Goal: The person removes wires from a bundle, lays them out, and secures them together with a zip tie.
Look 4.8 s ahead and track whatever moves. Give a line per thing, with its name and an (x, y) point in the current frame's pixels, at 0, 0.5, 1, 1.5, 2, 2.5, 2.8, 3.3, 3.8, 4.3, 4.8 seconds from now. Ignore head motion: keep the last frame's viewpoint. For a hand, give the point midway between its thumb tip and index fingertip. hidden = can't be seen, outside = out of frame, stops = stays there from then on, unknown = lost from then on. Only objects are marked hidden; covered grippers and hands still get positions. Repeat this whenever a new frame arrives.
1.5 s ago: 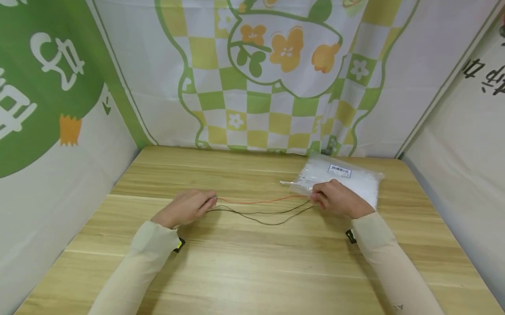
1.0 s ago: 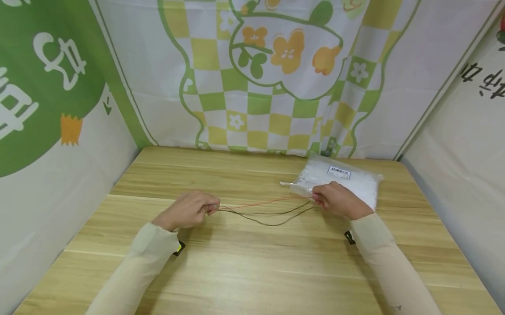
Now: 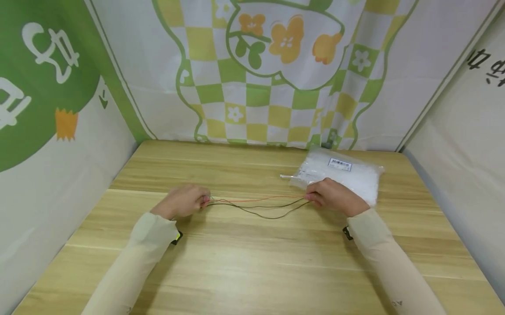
orange wire: (259, 199) (258, 209) stops
left hand: (200, 201) (199, 200) (200, 196) (215, 196) (234, 192) (249, 193) (255, 194) (263, 194) (250, 200) (257, 201) (249, 200)
right hand: (301, 199) (299, 199) (301, 198) (296, 195) (277, 195) (262, 198) (261, 197) (261, 196) (268, 194) (262, 198) (274, 192)

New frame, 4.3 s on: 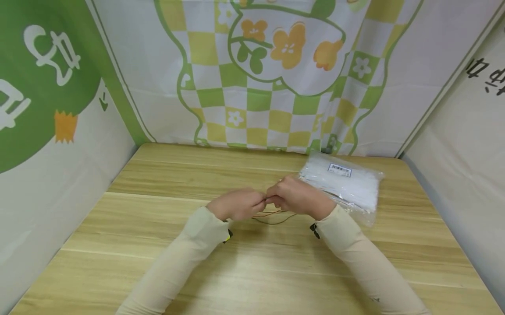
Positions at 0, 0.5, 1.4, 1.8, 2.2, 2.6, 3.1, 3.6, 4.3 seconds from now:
left hand: (257, 206) (249, 204) (234, 204) (229, 204) (220, 202) (209, 202) (207, 205) (198, 206) (187, 199)
right hand: (263, 203) (274, 196) (295, 192) (298, 190) (301, 190) (308, 191) (307, 192) (310, 193) (308, 196)

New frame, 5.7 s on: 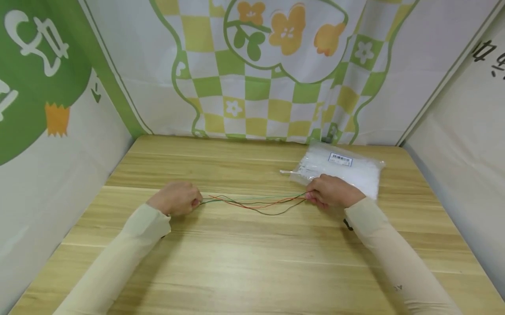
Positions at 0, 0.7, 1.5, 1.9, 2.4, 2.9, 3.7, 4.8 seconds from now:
brown wire: hidden hidden hidden hidden hidden (254, 181) (265, 179) (263, 187)
orange wire: hidden hidden hidden (225, 184) (237, 182) (249, 185) hidden hidden
left hand: (187, 203) (187, 205) (211, 194) (223, 190) (232, 189) (245, 191) stops
right hand: (302, 199) (301, 199) (295, 193) (283, 191) (264, 190) (248, 184) (270, 178) (266, 188)

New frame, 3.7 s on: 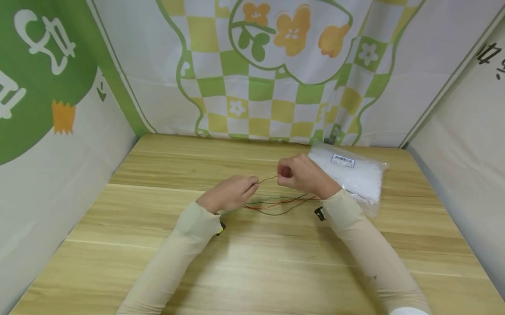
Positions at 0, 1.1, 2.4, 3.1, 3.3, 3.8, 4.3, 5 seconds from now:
brown wire: (268, 179) (265, 187) (264, 185) (271, 182) (270, 181) (271, 181) (268, 182) (265, 192)
left hand: (248, 190) (249, 191) (215, 195) (209, 189) (222, 188) (229, 191) (218, 187) (205, 196)
right hand: (273, 178) (269, 188) (305, 183) (313, 184) (310, 183) (303, 184) (302, 183) (301, 188)

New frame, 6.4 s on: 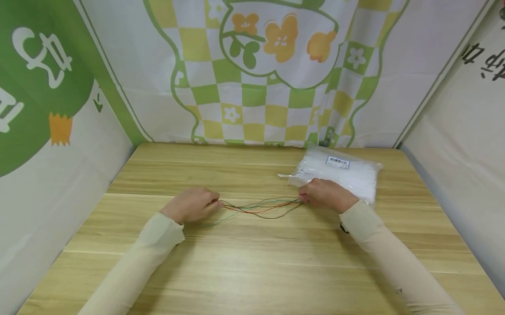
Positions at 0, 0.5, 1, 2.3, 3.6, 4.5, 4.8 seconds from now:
orange wire: hidden hidden hidden (248, 188) (257, 190) (259, 194) (260, 194)
left hand: (211, 205) (209, 201) (220, 197) (246, 191) (247, 195) stops
right hand: (297, 198) (299, 198) (294, 195) (252, 191) (256, 190) (270, 191) (268, 191)

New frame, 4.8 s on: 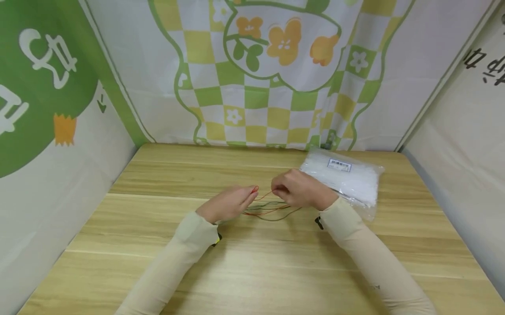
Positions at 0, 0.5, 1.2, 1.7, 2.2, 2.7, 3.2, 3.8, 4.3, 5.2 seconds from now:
orange wire: (262, 196) (259, 191) (261, 186) (261, 184) (262, 184) (266, 188) (269, 192) (267, 189) (266, 189) (259, 187)
left hand: (248, 198) (243, 190) (242, 184) (239, 186) (236, 188) (241, 197) (239, 201) (238, 199) (229, 195) (219, 192)
right hand: (270, 193) (272, 190) (275, 187) (279, 185) (285, 184) (285, 186) (290, 186) (296, 185) (296, 185) (292, 185)

